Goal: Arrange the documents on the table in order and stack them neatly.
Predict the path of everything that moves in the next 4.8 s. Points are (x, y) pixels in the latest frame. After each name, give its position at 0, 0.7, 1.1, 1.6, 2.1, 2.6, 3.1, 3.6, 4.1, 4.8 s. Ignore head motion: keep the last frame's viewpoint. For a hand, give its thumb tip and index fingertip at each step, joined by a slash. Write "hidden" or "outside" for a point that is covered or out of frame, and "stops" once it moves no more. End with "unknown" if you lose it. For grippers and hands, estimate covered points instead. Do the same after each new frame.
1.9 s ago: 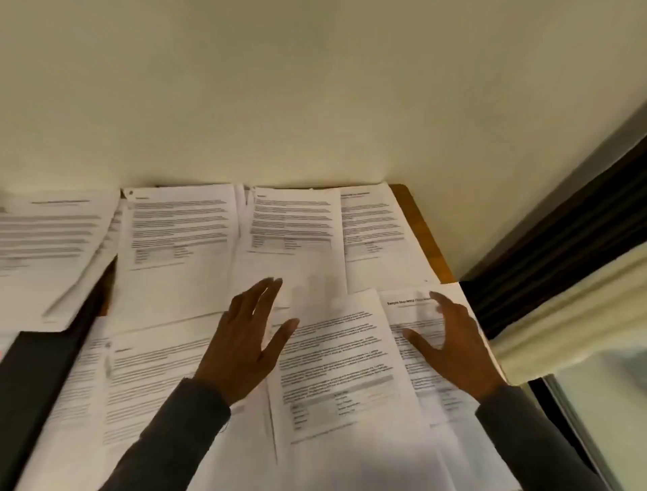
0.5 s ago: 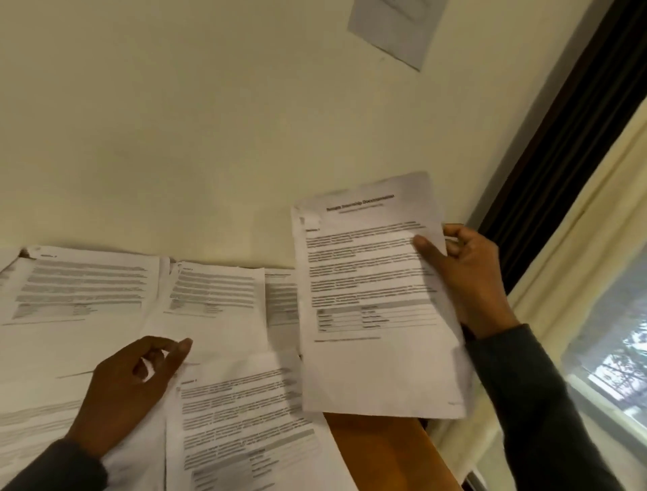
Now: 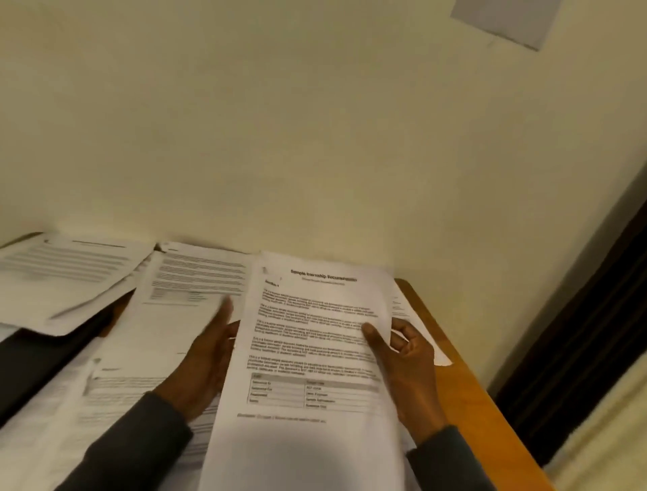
printed document with title page: (311, 375) (281, 353) (273, 353) (258, 334) (256, 345) (243, 321) (256, 337) (258, 347) (257, 351) (250, 355)
printed paper sheet: (348, 473) (348, 473) (348, 473) (348, 473) outside (378, 337) (350, 313) (342, 320) (345, 328) hidden
left hand: (234, 303)/(272, 322) (230, 311)/(239, 300) (251, 328)/(247, 312) (229, 320)/(227, 298) (227, 320)/(229, 302) (211, 309)/(222, 289) (223, 329)/(230, 298) (220, 311)/(226, 301) (214, 313)/(219, 300) (225, 320)/(219, 298)
right hand: (363, 330)/(372, 318) (331, 372)/(340, 337) (334, 367)/(336, 340) (394, 412)/(422, 410) (413, 481)/(436, 479) (420, 303)/(418, 290) (344, 329)/(350, 295) (327, 343)/(334, 303) (340, 319)/(346, 303) (302, 368)/(312, 325)

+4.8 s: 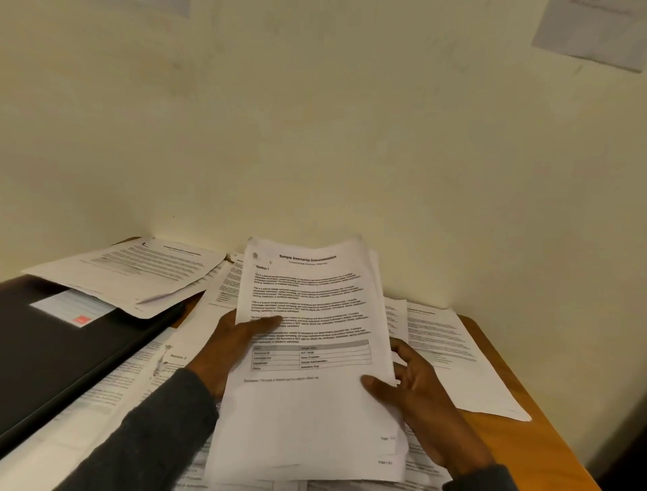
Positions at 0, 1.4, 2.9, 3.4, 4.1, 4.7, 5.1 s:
printed document with title page: (308, 354) (158, 247) (159, 242) (211, 269) (243, 299) (249, 311) (265, 346)
printed paper sheet: (214, 304) (214, 304) (301, 257) (280, 299) (302, 268) (319, 291) hidden
left hand: (286, 320)/(280, 302) (154, 271)/(158, 261) (154, 271)/(156, 257) (194, 283)/(205, 273) (215, 294)/(219, 281) (218, 302)/(226, 284) (243, 334)/(252, 296)
right hand: (358, 381)/(369, 341) (272, 331)/(279, 316) (347, 295)/(351, 293) (322, 313)/(330, 294) (337, 317)/(344, 284) (353, 315)/(329, 312) (311, 339)/(308, 318)

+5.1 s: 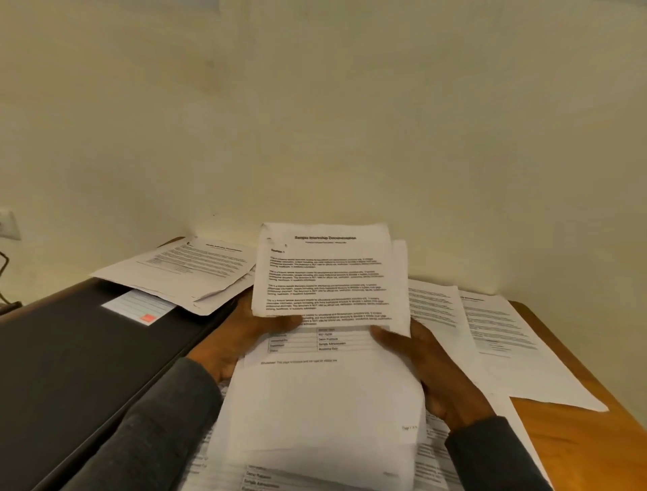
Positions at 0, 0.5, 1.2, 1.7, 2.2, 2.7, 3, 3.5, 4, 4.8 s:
printed document with title page: (326, 339) (328, 274) (321, 266) (321, 267) (253, 261) (223, 249) (220, 252) (219, 250) (199, 243) (321, 301)
printed paper sheet: (298, 300) (298, 300) (298, 300) (298, 300) (298, 300) (298, 300) (290, 299) (297, 297) (347, 242) (404, 305)
left hand: (308, 328)/(306, 290) (297, 292)/(290, 269) (295, 293)/(293, 274) (293, 293)/(295, 278) (237, 278)/(248, 267) (216, 273)/(221, 254) (214, 272)/(211, 254) (212, 272)/(207, 253) (195, 273)/(199, 255) (301, 311)/(297, 281)
right hand: (372, 331)/(364, 309) (381, 317)/(384, 290) (362, 323)/(378, 292) (370, 321)/(377, 301) (370, 315)/(365, 309) (307, 334)/(319, 314) (295, 335)/(330, 309) (316, 329)/(339, 304) (386, 287)/(390, 256) (415, 359)/(413, 311)

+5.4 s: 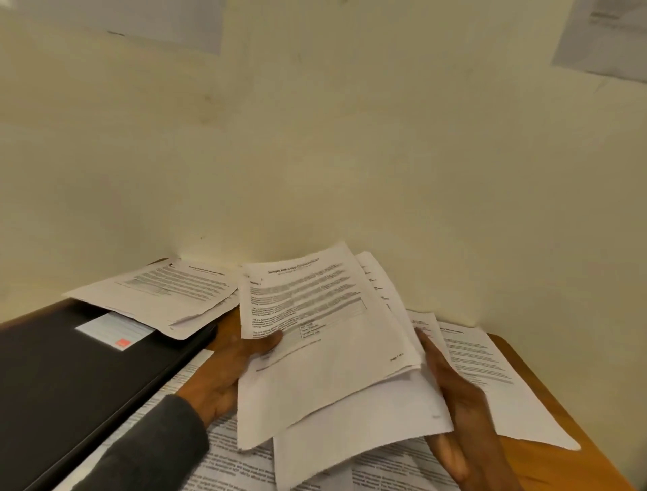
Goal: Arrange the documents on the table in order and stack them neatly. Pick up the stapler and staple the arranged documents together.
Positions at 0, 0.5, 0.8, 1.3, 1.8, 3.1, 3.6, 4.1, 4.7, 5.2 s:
printed document with title page: (318, 329) (302, 316) (314, 316) (344, 337) (360, 324) (344, 323) (338, 365) (342, 367) (310, 359) (302, 352)
printed paper sheet: (384, 395) (366, 395) (372, 410) hidden hidden hidden hidden hidden hidden hidden
left hand: (293, 335)/(286, 307) (276, 315)/(271, 295) (298, 327)/(289, 293) (224, 289)/(239, 277) (275, 329)/(271, 304) (288, 342)/(275, 314) (290, 363)/(281, 331) (279, 375)/(285, 355) (280, 369)/(284, 352) (279, 367)/(283, 350)
right hand: (429, 350)/(414, 322) (374, 381)/(374, 338) (362, 376)/(379, 342) (403, 373)/(404, 338) (419, 356)/(448, 334) (402, 380)/(425, 354) (411, 396)/(417, 378) (424, 390)/(438, 383) (294, 293)/(298, 278) (296, 285)/(305, 288)

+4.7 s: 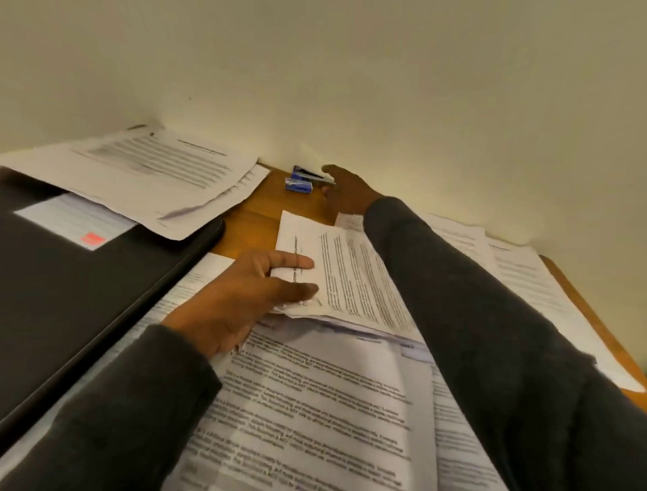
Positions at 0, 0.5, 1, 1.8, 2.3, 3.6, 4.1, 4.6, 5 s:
printed document with title page: (354, 278) (345, 268) (392, 281) (451, 293) (439, 288) (461, 293) (451, 306) (429, 287) (404, 271)
blue and silver stapler: (312, 176) (320, 172) (426, 317) (424, 343) (383, 362) (394, 340) (370, 358) (377, 365) (586, 447)
left hand: (316, 289)/(318, 266) (316, 288)/(317, 264) (319, 283)/(328, 258) (362, 312)/(363, 283) (352, 305)/(357, 275) (383, 334)/(391, 279) (389, 292)/(389, 269) (362, 267)/(360, 261) (342, 279)/(301, 203)
right hand: (321, 189)/(325, 169) (322, 178)/(332, 183) (363, 307)/(386, 323) (382, 304)/(382, 310) (383, 292)/(348, 355) (391, 288)/(371, 289) (371, 298)/(361, 291) (363, 314)/(354, 335) (572, 443)/(586, 445)

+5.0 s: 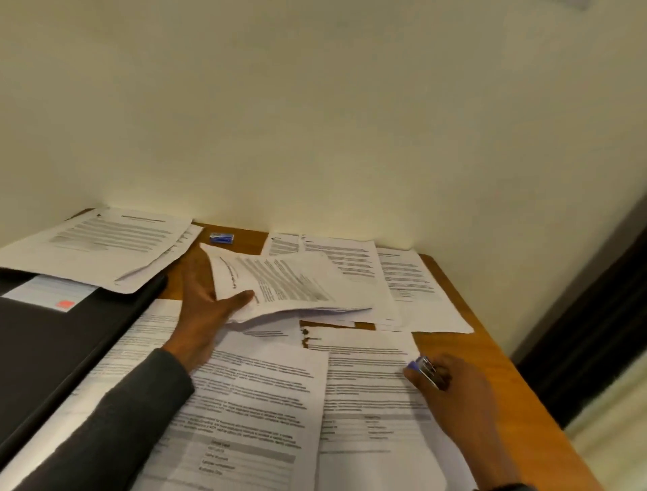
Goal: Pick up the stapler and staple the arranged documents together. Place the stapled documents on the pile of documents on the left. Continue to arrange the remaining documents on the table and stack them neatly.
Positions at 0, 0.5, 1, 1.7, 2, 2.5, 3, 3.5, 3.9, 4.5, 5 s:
printed document with title page: (288, 283) (301, 251) (315, 307) (329, 330) (301, 308) outside outside outside stops
blue and silver stapler: (429, 373) hidden hidden (461, 381) (461, 381) (461, 381) (461, 381) (461, 381) (461, 381) hidden hidden
printed paper sheet with heading: (101, 243) (101, 243) (101, 243) (101, 243) (101, 243) (101, 243) (101, 243) (101, 243) (101, 243) (84, 242) (166, 226)
left hand: (253, 297)/(219, 252) (287, 204)/(285, 198) (288, 146)/(279, 124) (264, 387)/(251, 352) (221, 342)/(221, 310) outside outside (80, 310)/(68, 277) (59, 308)/(50, 285) (56, 302)/(57, 291) (57, 306)/(56, 293)
right hand: (404, 367)/(414, 367) (426, 355)/(451, 323) (382, 317)/(376, 295) (357, 373)/(380, 330) (351, 345)/(368, 309) (50, 479)/(76, 403) outside (135, 377)/(169, 340) (134, 276)/(155, 267) (128, 276)/(127, 268) (224, 278)/(221, 257)

